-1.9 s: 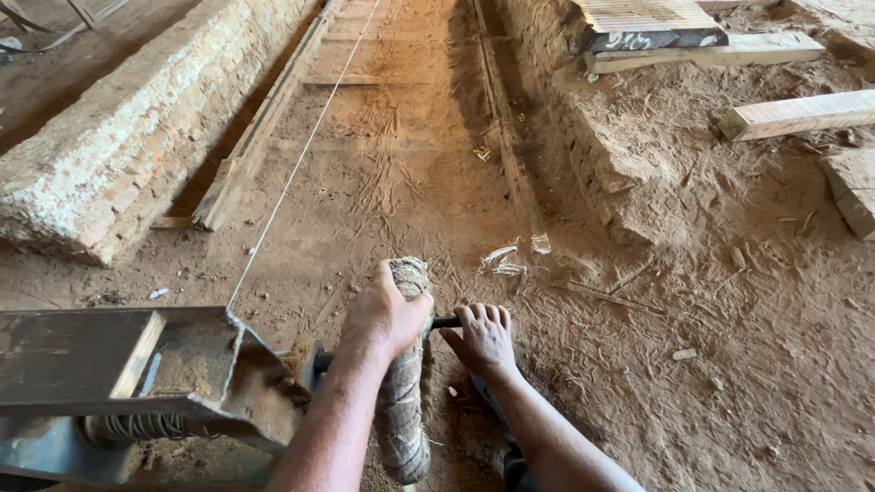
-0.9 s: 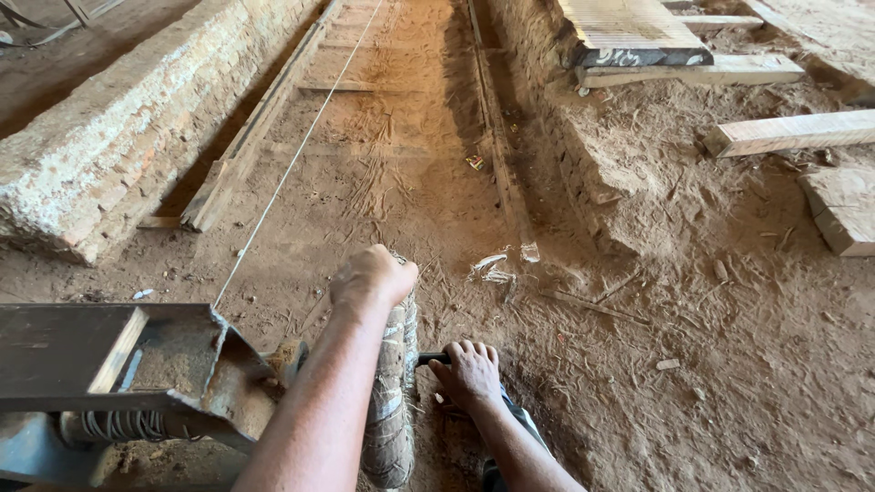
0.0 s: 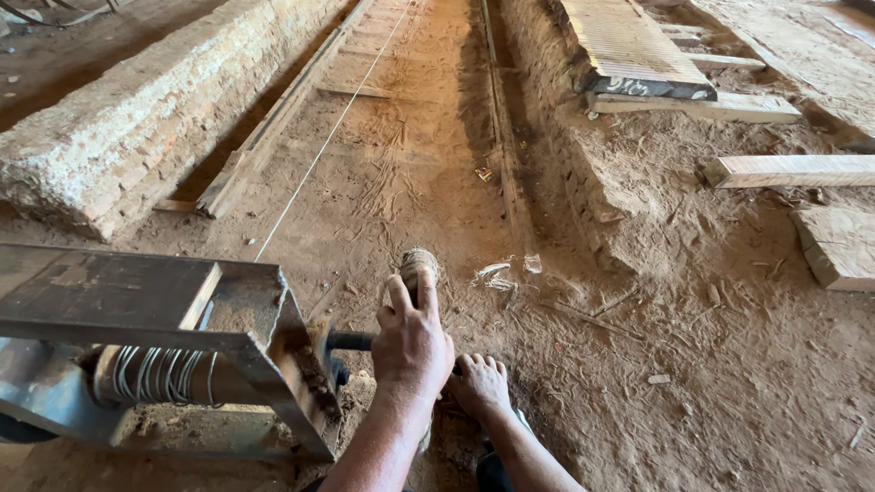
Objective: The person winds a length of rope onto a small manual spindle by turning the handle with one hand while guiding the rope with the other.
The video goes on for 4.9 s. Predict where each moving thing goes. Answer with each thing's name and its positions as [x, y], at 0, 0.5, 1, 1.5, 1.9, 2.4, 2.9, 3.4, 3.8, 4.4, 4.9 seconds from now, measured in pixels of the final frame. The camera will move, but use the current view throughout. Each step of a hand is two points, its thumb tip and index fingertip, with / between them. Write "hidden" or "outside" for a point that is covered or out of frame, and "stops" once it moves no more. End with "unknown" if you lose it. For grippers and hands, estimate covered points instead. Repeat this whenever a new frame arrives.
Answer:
rope-wrapped winch handwheel with crank handle: [414, 348] [412, 350] [410, 352] [411, 350] [410, 349] [411, 348] [415, 343] [421, 339] [426, 341] [429, 336] [419, 335]
left hand: [434, 329]/[416, 261] [432, 344]/[413, 274] [424, 358]/[413, 293] [429, 337]/[414, 270] [425, 319]/[413, 253] [434, 300]/[416, 254] [438, 282]/[422, 258] [441, 268]/[434, 265] [445, 269]/[440, 267] [443, 265]/[442, 266] [436, 240]/[428, 253]
right hand: [448, 377]/[459, 363] [443, 397]/[456, 380] [442, 406]/[455, 385] [442, 424]/[459, 411] [443, 439]/[455, 417] [449, 448]/[461, 420] [454, 456]/[464, 418] [460, 453]/[470, 414] [468, 453]/[477, 421] [394, 372]/[447, 286] [400, 345]/[438, 271]

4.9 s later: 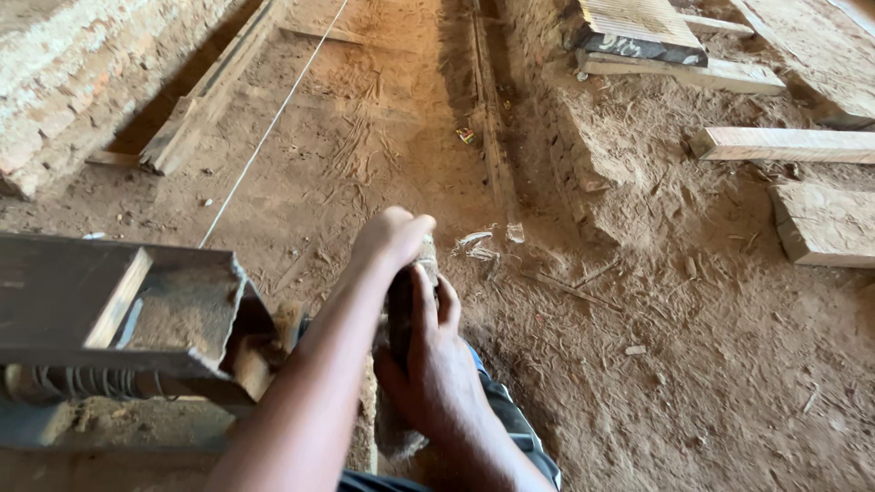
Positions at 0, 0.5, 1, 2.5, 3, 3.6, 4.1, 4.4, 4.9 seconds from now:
left hand: [425, 227]/[414, 241] [369, 410]/[395, 395] [363, 413]/[395, 400] [400, 441]/[394, 397] [410, 446]/[391, 381] [391, 454]/[383, 391] [398, 441]/[398, 386] [393, 441]/[398, 387] [384, 418]/[383, 380]
right hand: [385, 354]/[431, 268] [380, 343]/[426, 256] [385, 323]/[420, 241] [388, 260]/[408, 235] [388, 253]/[400, 241] [394, 249]/[401, 257] [411, 238]/[436, 211] [440, 318]/[473, 297] [428, 273]/[463, 276]

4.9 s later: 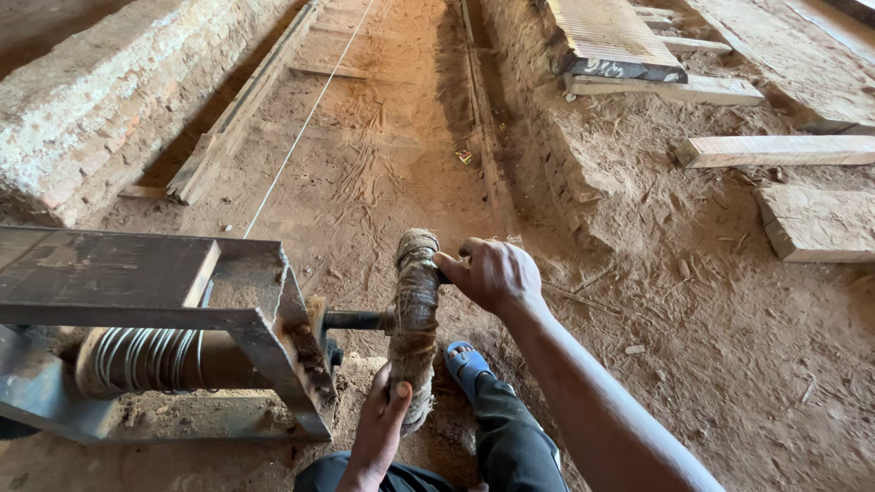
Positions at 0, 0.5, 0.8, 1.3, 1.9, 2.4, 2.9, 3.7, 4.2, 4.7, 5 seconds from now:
rope-wrapped winch handwheel with crank handle: [414, 328] [414, 323] [415, 322] [416, 324] [420, 324] [424, 314] [431, 315] [428, 325] [429, 328] [417, 330] [408, 328]
left hand: [402, 383]/[399, 360] [427, 398]/[410, 366] [427, 405]/[406, 368] [425, 409]/[385, 368] [440, 403]/[383, 365] [446, 369]/[396, 327] [462, 320]/[408, 266] [463, 296]/[412, 242] [462, 274]/[414, 235] [456, 256]/[413, 231] [447, 249]/[411, 239]
right hand: [436, 257]/[466, 261] [437, 241]/[465, 247] [437, 235]/[463, 242] [437, 224]/[461, 234] [440, 221]/[462, 230] [441, 221]/[458, 231] [446, 234]/[463, 249] [454, 266]/[465, 262] [455, 282]/[467, 272] [450, 300]/[463, 291] [445, 313]/[459, 304]

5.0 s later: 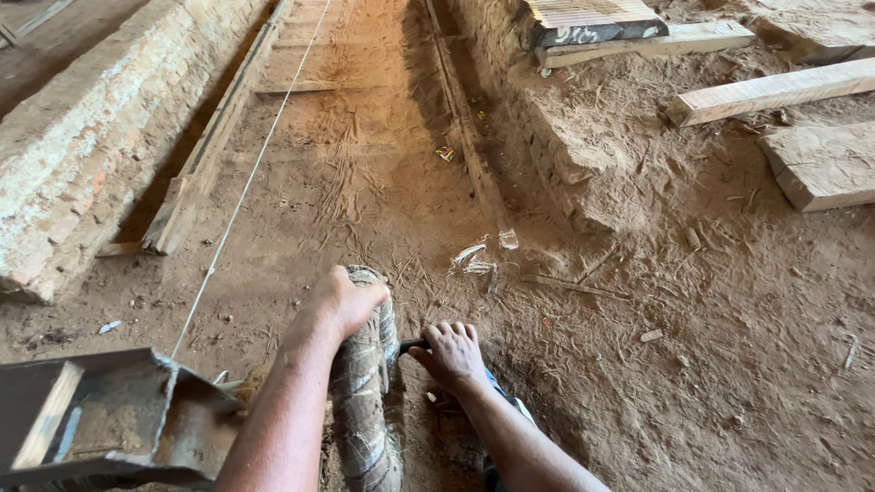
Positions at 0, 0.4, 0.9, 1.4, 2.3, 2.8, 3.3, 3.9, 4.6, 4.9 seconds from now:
rope-wrapped winch handwheel with crank handle: [364, 383] [363, 384] [368, 387] [364, 390] [352, 398] [352, 399] [358, 394] stops
left hand: [382, 295]/[348, 286] [380, 288]/[359, 291] [372, 305]/[346, 294] [375, 375]/[339, 310] [368, 418]/[338, 361] [366, 392]/[338, 319] [364, 353]/[346, 285] [360, 332]/[353, 271] [362, 311]/[359, 289] [373, 301]/[369, 292]
right hand: [411, 352]/[426, 338] [408, 369]/[427, 359] [411, 383]/[427, 372] [414, 409]/[430, 395] [411, 465]/[427, 445] [415, 485]/[430, 465] [421, 490]/[432, 463] outside/[433, 468] outside/[430, 454] [442, 475]/[444, 441]

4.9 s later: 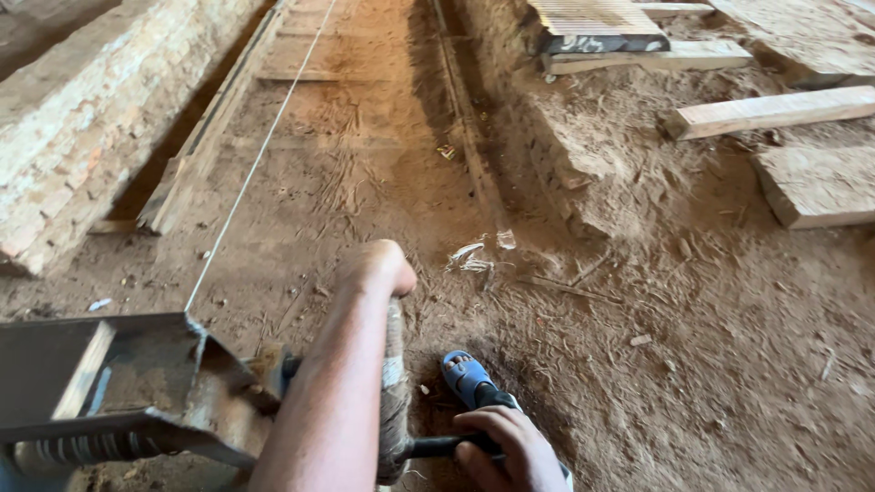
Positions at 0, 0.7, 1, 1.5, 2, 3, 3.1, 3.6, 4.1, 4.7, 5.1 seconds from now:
rope-wrapped winch handwheel with crank handle: [383, 373] [387, 361] [390, 359] [392, 354] [385, 351] [358, 384] stops
left hand: [397, 283]/[391, 276] [400, 282]/[396, 278] [403, 280]/[396, 277] [406, 275]/[396, 276] [405, 261]/[386, 270] [389, 342]/[336, 288] [389, 336]/[333, 282] [387, 320]/[336, 274] [390, 303]/[344, 268] [390, 350]/[326, 310] [382, 393]/[320, 335]
right hand: [463, 452]/[463, 420] [468, 410]/[468, 393] [463, 391]/[465, 380] [468, 366]/[472, 357] [460, 350]/[464, 341] [433, 320]/[444, 321] [430, 320]/[440, 319] [426, 304]/[441, 309] [419, 279]/[436, 287] [416, 261]/[433, 270] [416, 247]/[431, 257]

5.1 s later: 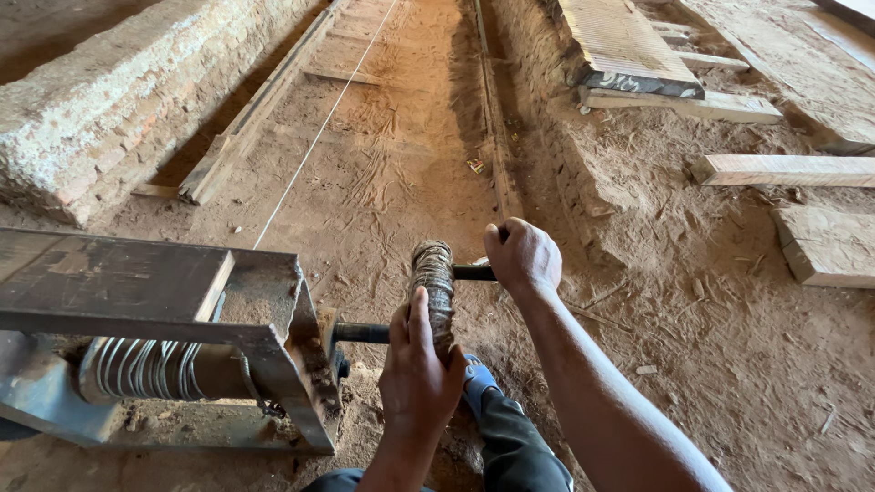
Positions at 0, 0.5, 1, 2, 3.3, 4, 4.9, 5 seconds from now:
left hand: [456, 345]/[413, 286] [456, 348]/[417, 289] [467, 336]/[426, 258] [464, 283]/[431, 228] [489, 291]/[461, 237] [466, 304]/[455, 238] [466, 270]/[442, 230] [467, 269]/[440, 233]
right hand: [490, 228]/[498, 240] [487, 218]/[498, 229] [487, 217]/[497, 228] [463, 264]/[477, 252] [464, 285]/[475, 281] [457, 328]/[470, 323] [453, 356]/[466, 350] [453, 358]/[466, 352]

